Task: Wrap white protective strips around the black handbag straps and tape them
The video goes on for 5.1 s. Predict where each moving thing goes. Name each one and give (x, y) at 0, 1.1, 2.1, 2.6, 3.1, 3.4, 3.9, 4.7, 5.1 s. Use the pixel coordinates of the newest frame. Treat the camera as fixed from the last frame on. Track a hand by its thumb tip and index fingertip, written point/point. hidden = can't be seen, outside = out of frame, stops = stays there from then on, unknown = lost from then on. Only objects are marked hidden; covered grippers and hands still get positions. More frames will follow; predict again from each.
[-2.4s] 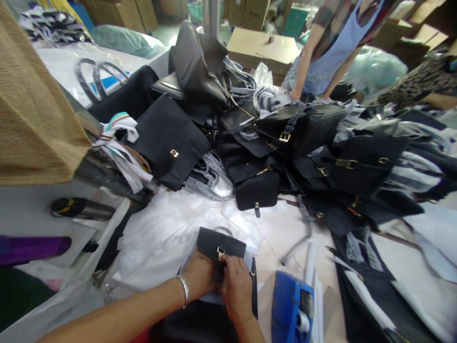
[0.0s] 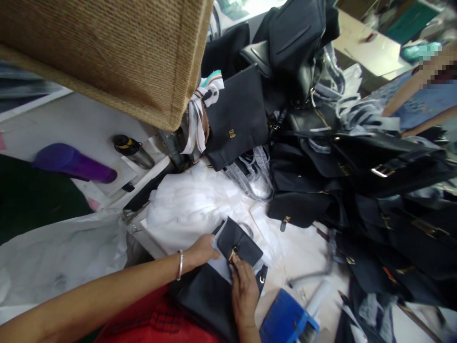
black flap handbag with gold clasp: (223, 278) (223, 283) (226, 278) (218, 285) (220, 292) (222, 296) (222, 286) (228, 277) (234, 276)
translucent white protective sheet: (226, 262) (223, 266) (227, 263) (222, 265) (237, 272) (241, 274) (234, 266) (231, 261) (235, 265)
left hand: (220, 258)/(225, 254) (221, 258)/(223, 255) (222, 253)/(219, 253) (208, 252)/(206, 252) (220, 256)/(218, 257) (221, 257)/(219, 258) (225, 248)/(224, 245) (238, 232)/(242, 233) (244, 242)/(246, 244)
right hand: (236, 269)/(232, 258) (234, 274)/(232, 262) (231, 272)/(225, 256) (233, 271)/(233, 253) (250, 278)/(248, 265) (255, 278)/(251, 266) (249, 279)/(247, 265) (251, 276)/(246, 259) (254, 280)/(252, 264)

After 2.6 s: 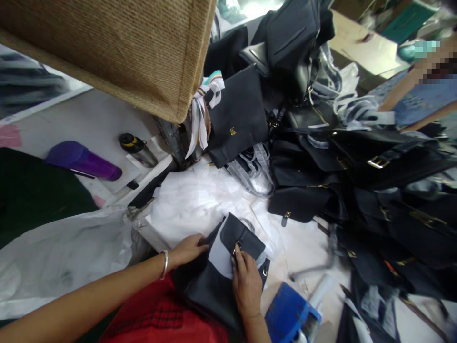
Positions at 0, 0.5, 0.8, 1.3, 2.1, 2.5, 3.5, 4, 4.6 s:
black flap handbag with gold clasp: (221, 276) (223, 282) (225, 286) (225, 276) (230, 268) (236, 266) (225, 262) (234, 258) (232, 252)
translucent white protective sheet: (224, 257) (239, 263) (243, 265) (236, 258) (234, 253) (237, 256) (232, 256) stops
left hand: (210, 245)/(209, 245) (223, 248)/(221, 249) (224, 249)/(221, 250) (227, 240)/(227, 238) (239, 225)/(244, 227) (245, 234)/(247, 237) (235, 224)/(234, 230) (232, 218)/(225, 224) (232, 216)/(228, 222)
right hand: (235, 263)/(235, 246) (252, 269)/(250, 257) (256, 269)/(253, 258) (251, 269)/(249, 257) (253, 267)/(248, 251) (256, 271)/(254, 255) (249, 269)/(246, 255) (266, 263)/(268, 254) (250, 268)/(245, 251)

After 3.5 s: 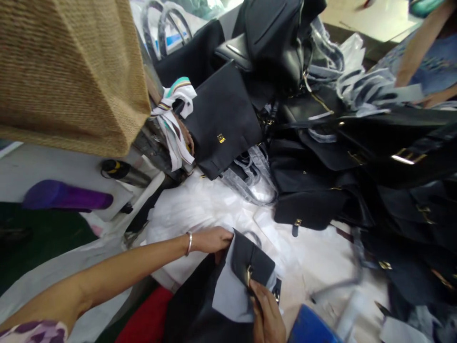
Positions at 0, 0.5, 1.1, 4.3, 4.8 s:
black flap handbag with gold clasp: (225, 297) (234, 295) (233, 283) hidden (298, 320)
left hand: (234, 248)/(234, 255) (229, 241)/(223, 248) (230, 238)/(227, 245) unknown
right hand: (257, 302)/(251, 285) (274, 299)/(276, 284) (257, 301)/(249, 281) unknown

